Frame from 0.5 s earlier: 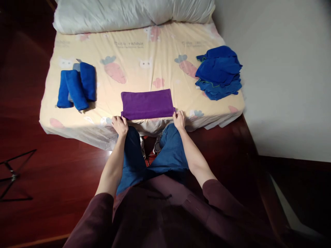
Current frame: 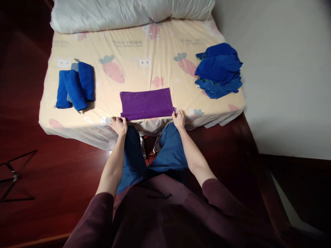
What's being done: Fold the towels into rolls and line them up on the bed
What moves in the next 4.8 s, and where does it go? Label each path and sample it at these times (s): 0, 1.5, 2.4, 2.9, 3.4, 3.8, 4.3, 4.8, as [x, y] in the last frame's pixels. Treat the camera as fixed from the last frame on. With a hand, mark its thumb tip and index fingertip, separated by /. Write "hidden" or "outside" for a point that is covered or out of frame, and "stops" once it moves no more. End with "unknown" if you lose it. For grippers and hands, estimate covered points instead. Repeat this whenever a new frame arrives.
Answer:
left hand: [123, 117]/[123, 120] [135, 120]/[135, 110] [125, 123]/[128, 114] [122, 121]/[125, 114] [121, 116]/[122, 117] [121, 116]/[122, 118] [120, 116]/[123, 117] [131, 120]/[131, 112]
right hand: [174, 111]/[173, 115] [168, 115]/[166, 108] [172, 116]/[168, 110] [174, 115]/[170, 109] [172, 110]/[172, 111] [173, 109]/[172, 112] [172, 109]/[172, 114] [168, 113]/[167, 105]

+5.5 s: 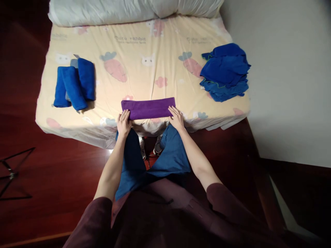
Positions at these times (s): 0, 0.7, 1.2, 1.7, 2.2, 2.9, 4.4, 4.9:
purple towel: [148, 109] [148, 111] [150, 112] [150, 111] [150, 111] [149, 112] [150, 109] [149, 101]
left hand: [130, 121]/[131, 110] [126, 123]/[130, 115] [125, 124]/[128, 115] [122, 114]/[120, 111] [121, 112]/[121, 113] [131, 120]/[126, 111] [136, 113]/[139, 107] [136, 113]/[136, 109]
right hand: [171, 116]/[167, 108] [174, 119]/[167, 112] [175, 117]/[171, 110] [175, 109]/[176, 108] [175, 109]/[177, 108] [171, 116]/[168, 108] [165, 106]/[167, 110] [160, 88]/[161, 91]

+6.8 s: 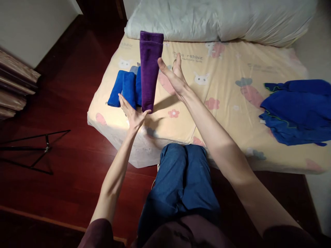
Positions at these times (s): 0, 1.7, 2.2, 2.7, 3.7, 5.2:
blue towel with white tag: [299, 107] [299, 107] [295, 98] outside [219, 151] [151, 229]
left hand: [149, 108]/[124, 92] [194, 122]/[201, 109] [193, 120]/[196, 113] [193, 120]/[194, 113] [209, 190]/[206, 175] unknown
right hand: [160, 62]/[167, 55] [292, 113]/[300, 106] [315, 108]/[314, 108] outside [225, 186]/[216, 165] outside

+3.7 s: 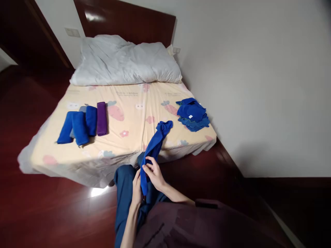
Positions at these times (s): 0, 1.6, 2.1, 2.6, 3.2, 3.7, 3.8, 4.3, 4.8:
blue towel with white tag: [153, 150] [117, 246] outside [112, 187] [158, 145] [160, 167] [162, 166] [156, 114] [149, 124]
right hand: [143, 165]/[144, 158] [174, 216]/[167, 221] [186, 218]/[182, 223] [210, 155]/[205, 153] [235, 139]/[230, 136] [235, 143]/[231, 140] [228, 139]/[225, 137] [209, 106]/[209, 104] [192, 127]/[191, 127]

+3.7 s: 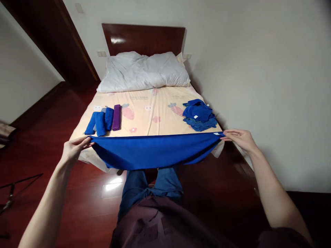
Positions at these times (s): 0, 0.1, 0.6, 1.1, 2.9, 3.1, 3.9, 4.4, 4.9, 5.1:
blue towel with white tag: [154, 150] [157, 150] [156, 110] [155, 122] [152, 136] [154, 132] stops
left hand: [92, 139]/[90, 136] [99, 137]/[96, 136] [108, 105]/[106, 105] unknown
right hand: [223, 134]/[223, 133] [218, 131]/[219, 131] [206, 103]/[206, 102] [193, 125]/[192, 125] [184, 117]/[185, 118] [181, 119]/[182, 119] [181, 118]/[182, 117] [177, 117]/[178, 115] [163, 123]/[163, 119] [175, 121]/[178, 118]

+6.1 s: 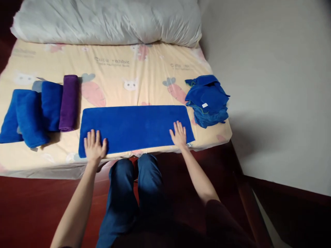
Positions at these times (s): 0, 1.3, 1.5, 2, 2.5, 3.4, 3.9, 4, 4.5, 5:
blue towel with white tag: [138, 128] [138, 128] [138, 128] [138, 128] [138, 128] [136, 127] [140, 127] [140, 127] [137, 127] [141, 135]
left hand: [107, 140]/[100, 129] [129, 194]/[127, 181] [129, 193]/[128, 181] [131, 194]/[130, 181] [129, 144]/[133, 141] [143, 105]/[141, 104] [140, 103]/[141, 102] [140, 103]/[141, 102] [137, 97]/[138, 96] [125, 71]/[120, 74]
right hand: [170, 130]/[173, 121] [149, 179]/[154, 166] [146, 177]/[149, 165] [147, 154]/[147, 154] [146, 147]/[144, 148] [147, 145]/[145, 145] [146, 150]/[144, 148] [145, 150]/[144, 148] [145, 150]/[144, 153] [183, 141]/[177, 138]

